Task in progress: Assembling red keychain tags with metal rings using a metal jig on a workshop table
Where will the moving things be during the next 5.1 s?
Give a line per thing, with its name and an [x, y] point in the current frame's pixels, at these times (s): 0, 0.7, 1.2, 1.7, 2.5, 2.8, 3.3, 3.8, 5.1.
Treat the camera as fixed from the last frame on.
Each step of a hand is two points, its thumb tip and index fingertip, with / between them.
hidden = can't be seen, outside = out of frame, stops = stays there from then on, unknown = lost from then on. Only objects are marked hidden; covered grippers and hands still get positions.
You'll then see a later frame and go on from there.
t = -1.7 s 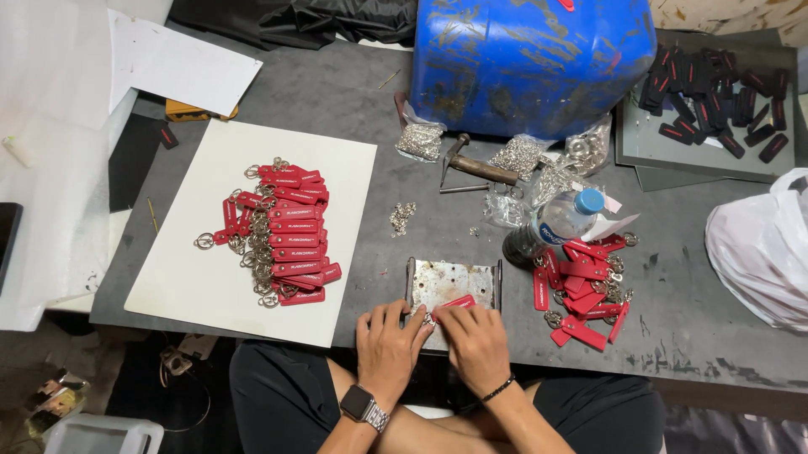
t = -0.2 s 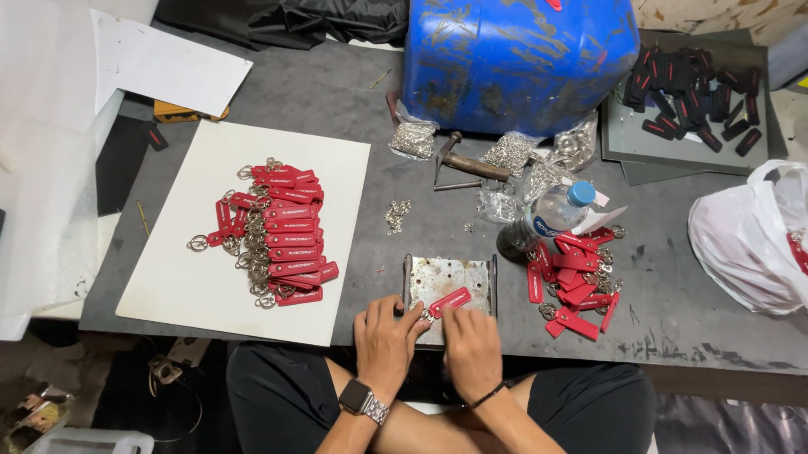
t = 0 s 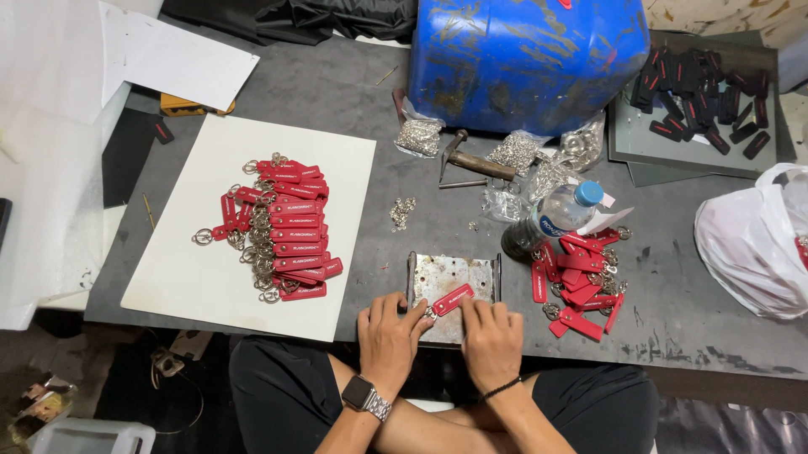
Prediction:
left hand: [428, 319]/[425, 302] [428, 319]/[425, 304] [428, 319]/[424, 300] [427, 319]/[423, 302] [424, 322]/[424, 306] [427, 323]/[423, 300] [417, 321]/[415, 307] [420, 321]/[416, 315] [418, 319]/[414, 317]
right hand: [466, 315]/[466, 292] [464, 296]/[459, 280] [439, 319]/[433, 295] [468, 307]/[462, 282] [435, 339]/[435, 312] [470, 349]/[463, 330] [435, 320]/[429, 303] [449, 328]/[441, 313] [477, 300]/[479, 283]

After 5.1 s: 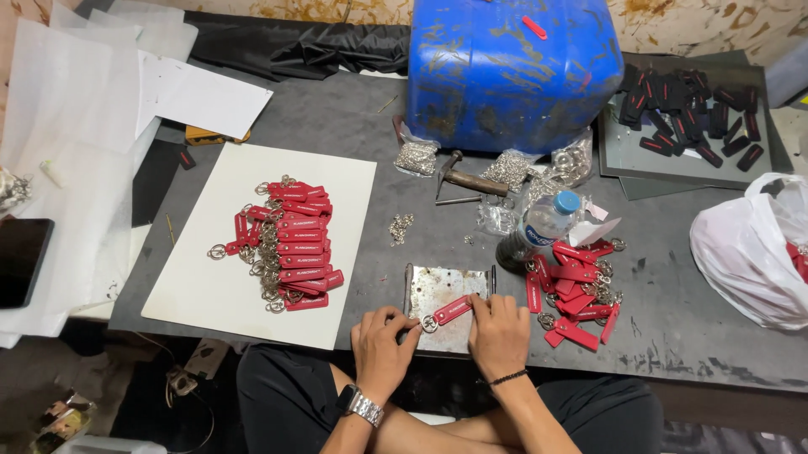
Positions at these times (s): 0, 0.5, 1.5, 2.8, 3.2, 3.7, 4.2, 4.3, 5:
red keychain tag with metal ring: [448, 311] [451, 311] [455, 319] [307, 249] [294, 211] stops
small reddish rubbing pad: hidden hidden hidden [339, 246] [340, 213] [391, 292] [459, 307] [476, 306] [565, 262]
left hand: [418, 329]/[414, 326] [420, 328]/[416, 328] [418, 329]/[417, 322] [282, 251]/[281, 252] [255, 219]/[250, 213] [366, 293]/[367, 276] [460, 311]/[461, 299] [462, 303]/[467, 289] [550, 246]/[538, 195]
right hand: [474, 309]/[475, 292] [477, 304]/[473, 289] [457, 362]/[444, 348] [349, 248]/[341, 238] [347, 215]/[341, 207] [399, 298]/[386, 288] [465, 317]/[450, 308] [484, 312]/[470, 304] [572, 272]/[563, 255]

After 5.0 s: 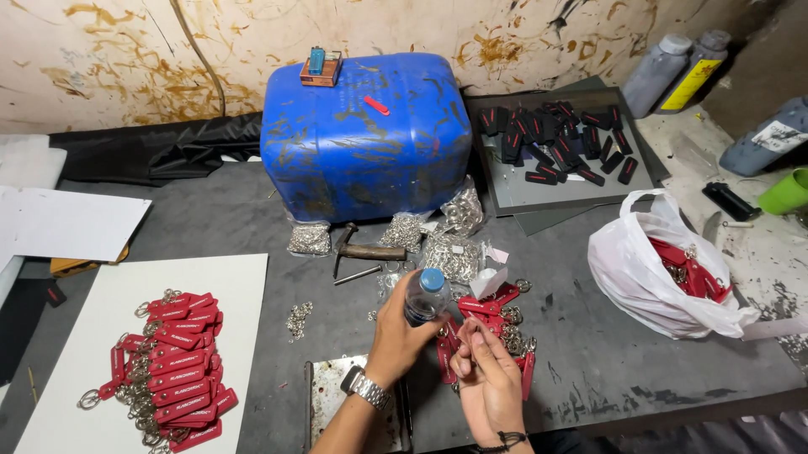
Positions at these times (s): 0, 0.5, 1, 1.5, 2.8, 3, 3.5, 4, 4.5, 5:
red keychain tag with metal ring: hidden hidden hidden hidden hidden hidden [396, 378] [362, 403] stops
plastic bottle with blue cap: [423, 300] [372, 338] [363, 343] [393, 334] [403, 302] stops
small reddish rubbing pad: [471, 329] [452, 344] [445, 352] [452, 353] [485, 404] [481, 405] [474, 406] [433, 418] hidden hidden
left hand: [447, 322]/[423, 271] [381, 362]/[399, 311] [375, 347]/[403, 321] [405, 357]/[407, 301] [440, 367]/[446, 352] [441, 368]/[444, 359] [390, 392]/[396, 372] [342, 417]/[341, 395] [344, 426]/[339, 411] [345, 422]/[342, 411]
right hand: [479, 341]/[469, 321] [459, 355]/[449, 338] [441, 370]/[437, 350] [463, 364]/[453, 354] [496, 417]/[484, 398] [491, 419]/[479, 400] [485, 421]/[472, 400] [444, 430]/[435, 410] [377, 405]/[369, 392] [372, 404]/[361, 390]

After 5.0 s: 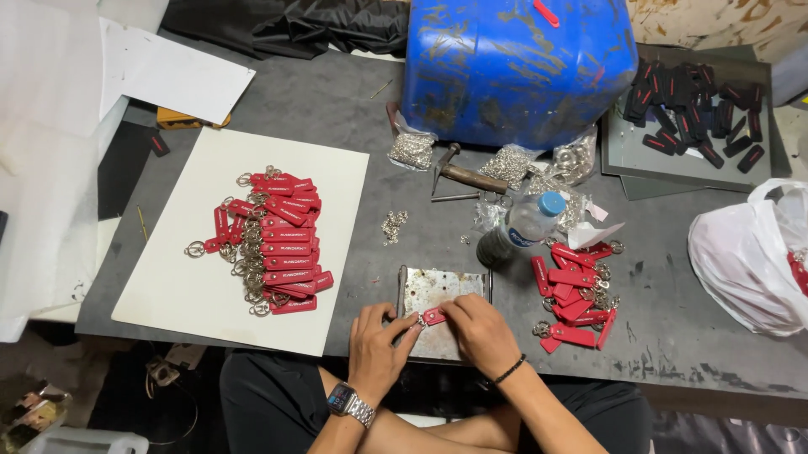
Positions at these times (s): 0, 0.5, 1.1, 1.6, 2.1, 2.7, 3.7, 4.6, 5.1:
red keychain tag with metal ring: [434, 317] [433, 316] [440, 312] [440, 314] [446, 311] [439, 316] [443, 312] [449, 310] [450, 310]
right hand: [450, 319]/[443, 304] [447, 321]/[440, 305] [435, 333]/[429, 316] [464, 313]/[461, 301] [430, 328]/[425, 311] [459, 313]/[457, 301] [448, 328]/[441, 310] [426, 328]/[421, 315] [432, 331]/[428, 313]

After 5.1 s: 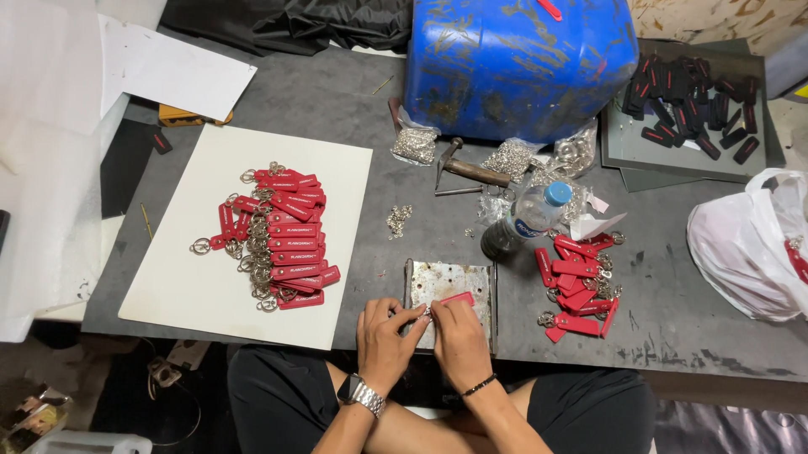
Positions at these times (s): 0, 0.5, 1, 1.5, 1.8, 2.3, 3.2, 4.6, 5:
left hand: [425, 321]/[422, 311] [426, 322]/[424, 311] [431, 327]/[418, 300] [422, 302]/[417, 303] [433, 329]/[420, 307] [427, 327]/[425, 308] [427, 327]/[423, 309] [432, 326]/[430, 310] [434, 324]/[430, 308]
right hand: [436, 322]/[432, 304] [457, 321]/[456, 307] [481, 352]/[473, 337] [490, 343]/[479, 330] [487, 333]/[476, 320] [462, 312]/[457, 296] [436, 325]/[428, 308] [484, 305]/[484, 296] [471, 303]/[470, 293]

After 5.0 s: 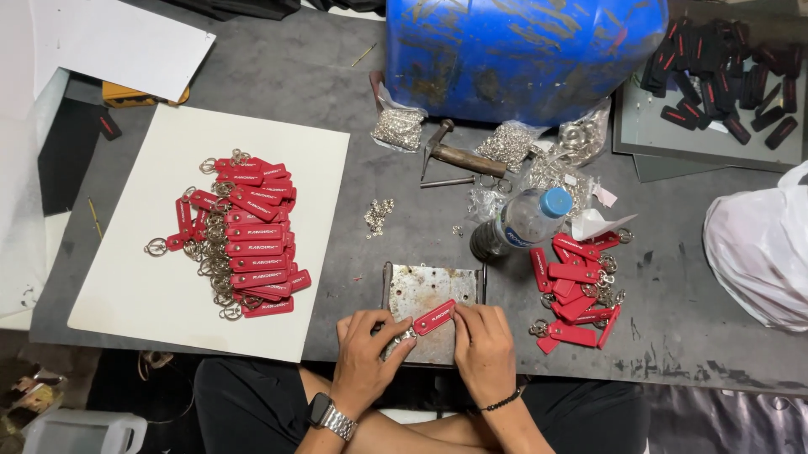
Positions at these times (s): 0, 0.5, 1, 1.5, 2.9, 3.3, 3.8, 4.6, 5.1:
right hand: [456, 318]/[455, 307] [434, 318]/[431, 311] [434, 329]/[432, 319] [428, 335]/[425, 327] [455, 310]/[455, 307] [425, 341]/[420, 330] [429, 333]/[426, 322] [424, 333]/[423, 327] [460, 306]/[459, 303]

